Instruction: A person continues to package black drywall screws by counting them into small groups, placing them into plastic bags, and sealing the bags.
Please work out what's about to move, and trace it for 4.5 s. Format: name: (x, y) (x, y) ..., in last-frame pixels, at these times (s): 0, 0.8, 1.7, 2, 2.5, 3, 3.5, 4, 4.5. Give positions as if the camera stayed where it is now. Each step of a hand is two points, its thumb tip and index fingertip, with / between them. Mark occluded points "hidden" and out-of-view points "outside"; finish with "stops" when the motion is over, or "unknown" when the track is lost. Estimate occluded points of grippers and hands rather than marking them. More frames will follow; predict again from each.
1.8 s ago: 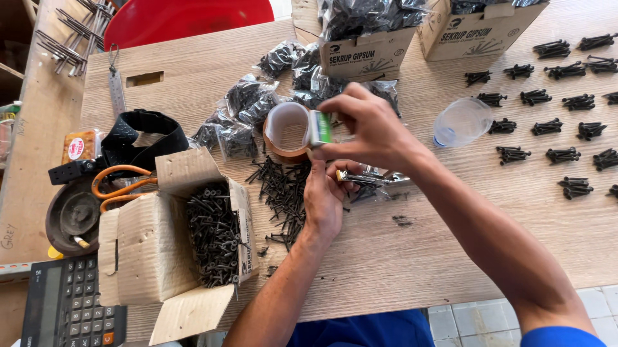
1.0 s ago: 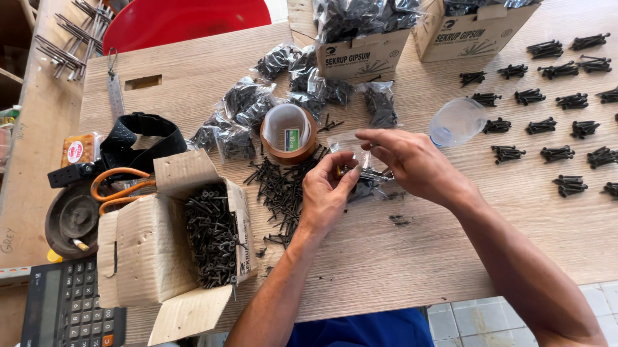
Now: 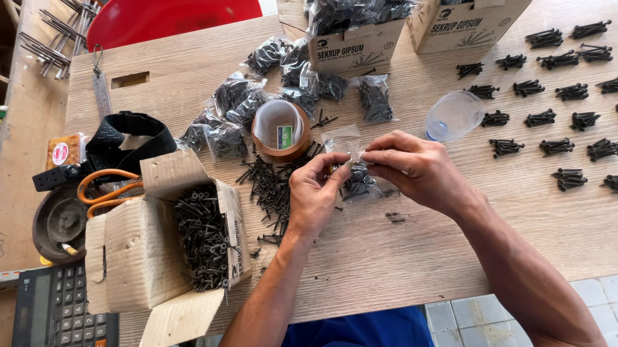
metal stapler with yellow tips: (355, 165) (354, 166) (380, 142) (387, 141) (391, 139) (387, 145) stops
left hand: (350, 166)/(348, 158) (345, 159)/(344, 152) (334, 162)/(337, 153) (340, 166)/(341, 156) (349, 165)/(347, 152) (353, 168)/(348, 157) (353, 168)/(351, 157) (355, 171)/(353, 162) (349, 166)/(346, 155)
right hand: (368, 166)/(361, 161) (365, 163)/(366, 163) (385, 145)/(415, 102) (394, 147)/(438, 105) (400, 139)/(414, 107) (390, 137)/(380, 136) (392, 138)/(381, 131) (379, 148)/(372, 145) (377, 152)/(367, 140)

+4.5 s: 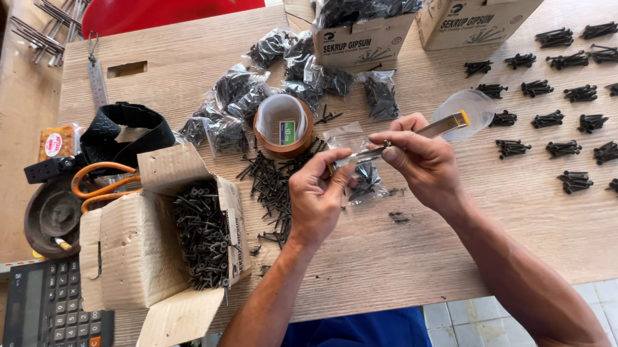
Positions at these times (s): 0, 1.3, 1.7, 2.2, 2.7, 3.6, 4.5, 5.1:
metal stapler with yellow tips: (394, 146) (372, 200) (379, 182) (381, 155) (364, 155) (339, 150) (334, 145) (337, 154)
left hand: (352, 163)/(350, 152) (343, 159)/(359, 162) (348, 165)/(363, 165) (385, 183)/(372, 145) (351, 163)/(369, 172) (328, 155)/(346, 163) (323, 153)/(343, 158) (333, 157)/(343, 145)
right hand: (382, 150)/(372, 136) (359, 182)/(356, 173) (364, 169)/(359, 162) (381, 151)/(385, 146) (361, 165)/(362, 157) (348, 187)/(337, 170) (338, 212)/(336, 186) (357, 189)/(361, 163)

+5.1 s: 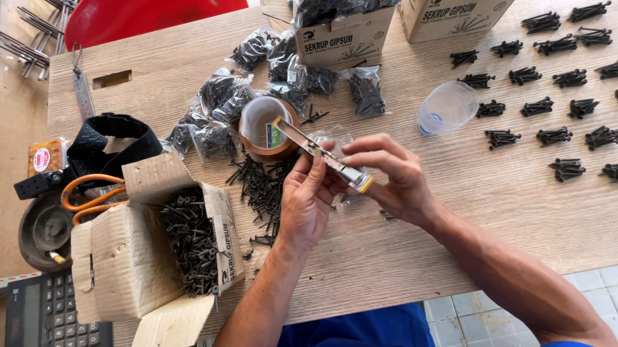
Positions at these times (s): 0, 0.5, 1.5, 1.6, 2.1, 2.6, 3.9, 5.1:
metal stapler with yellow tips: (323, 154) (335, 159) (392, 144) (391, 139) (377, 140) (378, 137) (402, 142) (393, 152)
clear plastic bag of screws: (343, 160) (343, 160) (343, 160) (343, 160) (343, 160) (343, 162) (343, 173) (344, 176)
left hand: (320, 157)/(330, 144) (336, 162)/(311, 138) (366, 181)/(358, 167) (346, 169)/(341, 160) (320, 153)/(304, 140) (340, 150)/(306, 124) (330, 156)/(319, 156) (331, 157)/(330, 152)
right hand: (344, 189)/(346, 162) (366, 162)/(358, 149) (358, 154)/(386, 132) (358, 153)/(381, 133) (354, 141)/(364, 136) (353, 155)/(391, 90) (362, 150)/(377, 126) (354, 162)/(358, 152)

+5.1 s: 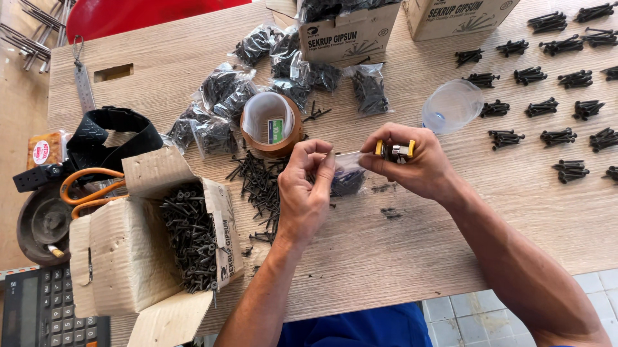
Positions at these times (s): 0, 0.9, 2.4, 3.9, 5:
metal stapler with yellow tips: (396, 151) (384, 157) (371, 176) (381, 166) (375, 164)
clear plastic bag of screws: (348, 174) (348, 181) (363, 181) (356, 174) (350, 188)
left hand: (333, 156)/(333, 151) (341, 171)/(342, 168) (359, 174)/(361, 173) (365, 186)/(357, 149) (354, 168)/(356, 170)
right hand: (357, 161)/(361, 151) (354, 171)/(359, 166) (367, 196)/(377, 167) (364, 191)/(365, 147) (363, 177)/(367, 164)

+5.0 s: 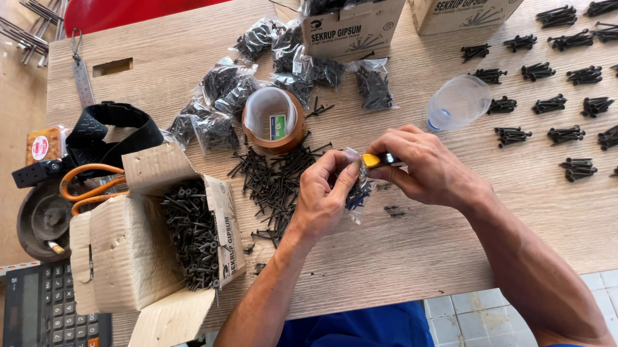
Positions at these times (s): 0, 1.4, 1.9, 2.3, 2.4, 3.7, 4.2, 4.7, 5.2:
metal stapler with yellow tips: (380, 161) (360, 164) (366, 150) (368, 145) (372, 135) (391, 123) (399, 146) (399, 149) (399, 151)
clear plastic bag of screws: (355, 185) (348, 195) (355, 181) (356, 179) (356, 176) (358, 177) (354, 162) (351, 165) (351, 171)
left hand: (359, 165)/(361, 166) (371, 177)/(347, 186) (360, 167)/(348, 149) (356, 161)/(344, 133) (352, 158)/(340, 130) (350, 161)/(345, 162) (347, 163)/(336, 149) (344, 156)/(343, 142) (337, 153)/(335, 148)
right hand: (368, 174)/(372, 161) (366, 163)/(358, 152) (364, 157)/(370, 134) (362, 153)/(363, 137) (368, 145)/(369, 128) (377, 130)/(379, 118) (363, 164)/(361, 125) (361, 157)/(363, 147) (359, 164)/(362, 147)

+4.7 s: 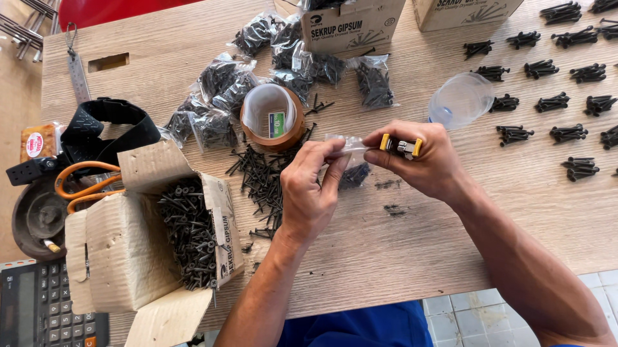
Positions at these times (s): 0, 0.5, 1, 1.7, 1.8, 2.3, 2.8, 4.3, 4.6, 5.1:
metal stapler with yellow tips: (401, 147) (400, 149) (395, 152) (398, 148) (397, 147) (394, 151) (387, 156) (383, 163) (368, 167) (370, 176)
clear plastic bag of screws: (351, 163) (352, 169) (352, 169) (352, 169) (352, 168) (351, 169) (347, 172) (362, 170) (362, 174) (362, 178)
left hand: (344, 154)/(344, 140) (337, 151)/(335, 145) (335, 153)/(335, 141) (339, 152)/(331, 140) (339, 150)/(331, 139) (338, 152)/(329, 140) (335, 150)/(323, 143) (356, 163)/(351, 158) (360, 165)/(356, 159) (362, 168)/(361, 165)
right hand: (362, 155)/(364, 145) (359, 162)/(362, 144) (360, 165)/(356, 137) (362, 158)/(363, 139) (363, 157)/(364, 138) (358, 164)/(356, 136) (356, 169)/(355, 156) (364, 182)/(379, 135) (370, 193)/(370, 159) (357, 188)/(379, 171)

